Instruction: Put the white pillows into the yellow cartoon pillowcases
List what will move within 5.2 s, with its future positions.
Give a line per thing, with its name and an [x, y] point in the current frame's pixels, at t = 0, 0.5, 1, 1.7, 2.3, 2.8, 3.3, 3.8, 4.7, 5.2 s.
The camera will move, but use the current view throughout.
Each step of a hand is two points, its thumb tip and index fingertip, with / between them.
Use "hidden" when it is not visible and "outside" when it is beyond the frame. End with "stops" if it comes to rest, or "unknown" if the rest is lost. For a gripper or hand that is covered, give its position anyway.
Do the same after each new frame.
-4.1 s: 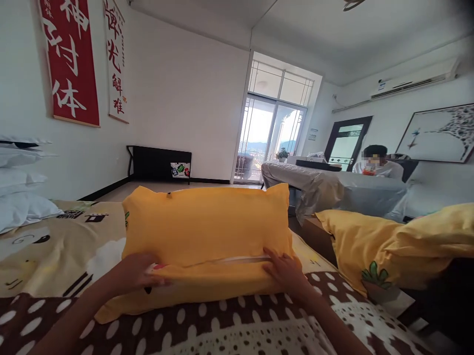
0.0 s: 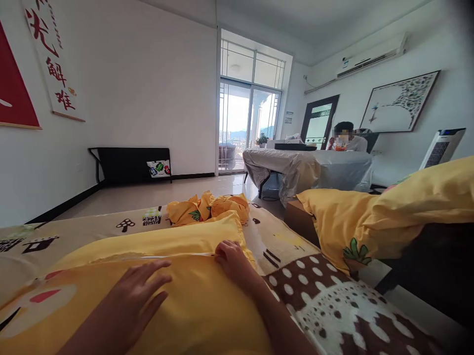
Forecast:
pillow in yellow cartoon rabbit pillowcase: [156, 286] [155, 279] [149, 286] [147, 288] [148, 285] [149, 284] [149, 284] [148, 287] [149, 283] [146, 283]
left hand: [159, 281]/[169, 276] [207, 254]/[210, 257] [211, 258]/[212, 264] [210, 257]/[212, 258] [211, 254]/[215, 259] [211, 258]/[213, 262] [211, 253]/[210, 266] [210, 254]/[210, 264] [194, 256]/[194, 265] [196, 264]/[197, 268]
right hand: [220, 255]/[217, 257] [220, 249]/[217, 254] [220, 252]/[218, 255] [218, 252]/[216, 257] [218, 251]/[218, 257] [218, 256]/[216, 259] [215, 255]/[216, 263] [214, 257]/[213, 262] [208, 261]/[205, 267] [211, 265]/[208, 271]

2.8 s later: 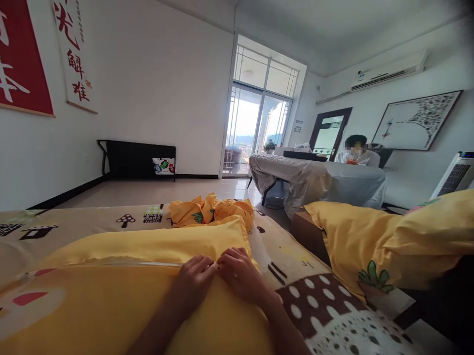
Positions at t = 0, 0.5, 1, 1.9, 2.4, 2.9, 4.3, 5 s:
pillow in yellow cartoon rabbit pillowcase: [144, 294] [144, 293] [143, 297] [144, 293] [141, 292] [154, 271] [137, 286] [131, 294]
left hand: [214, 269]/[216, 274] [215, 264]/[212, 278] [213, 264]/[212, 275] [195, 265]/[195, 275] [197, 274]/[198, 279] [174, 264]/[184, 263] [85, 269]/[95, 274] [77, 276]/[87, 280]
right hand: [222, 268]/[219, 270] [218, 265]/[219, 275] [218, 268]/[216, 274] [211, 273]/[207, 279] [214, 277]/[210, 284] [214, 261]/[213, 274] [137, 270]/[127, 278] [190, 277]/[186, 261]

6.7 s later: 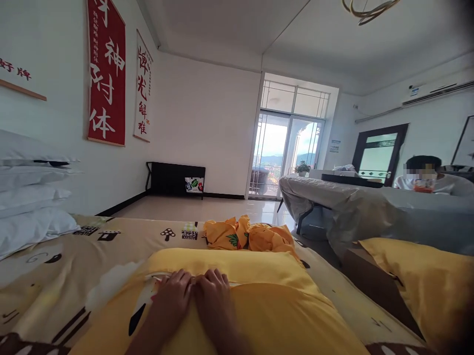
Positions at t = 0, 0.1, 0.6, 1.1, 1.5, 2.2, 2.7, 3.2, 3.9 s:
pillow in yellow cartoon rabbit pillowcase: [218, 306] [219, 308] [221, 309] [228, 308] [229, 304] [223, 297] [219, 301] [220, 302] [220, 304]
left hand: [190, 281]/[194, 290] [187, 282]/[193, 289] [173, 279]/[177, 287] [156, 275]/[159, 284] [148, 275]/[150, 284] [151, 279]/[152, 287] [147, 282]/[149, 290] [129, 282]/[129, 288] [131, 279]/[146, 272]
right hand: [200, 287]/[195, 290] [198, 288]/[193, 293] [198, 286]/[194, 293] [198, 287]/[194, 293] [199, 287]/[194, 294] [160, 320]/[157, 307] [159, 329]/[160, 299] [157, 329]/[159, 299] [186, 300]/[182, 300]

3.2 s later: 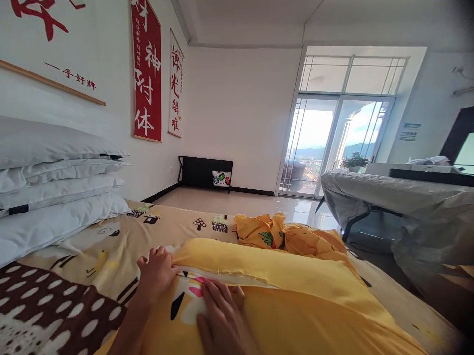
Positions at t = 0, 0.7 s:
left hand: [171, 266]/[171, 271] [173, 264]/[185, 260]
right hand: [197, 317]/[198, 288] [224, 296]/[219, 295]

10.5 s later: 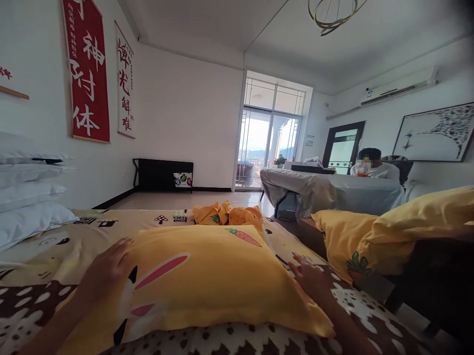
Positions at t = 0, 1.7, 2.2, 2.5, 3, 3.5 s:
pillow in yellow cartoon rabbit pillowcase: [200, 278] [192, 272] [189, 273] [187, 276] [191, 263] [197, 274]
right hand: [290, 263]/[290, 254] [242, 231]/[244, 236] [246, 230]/[247, 229] [246, 232]/[248, 232] [246, 221]/[245, 218] [246, 242]/[243, 237]

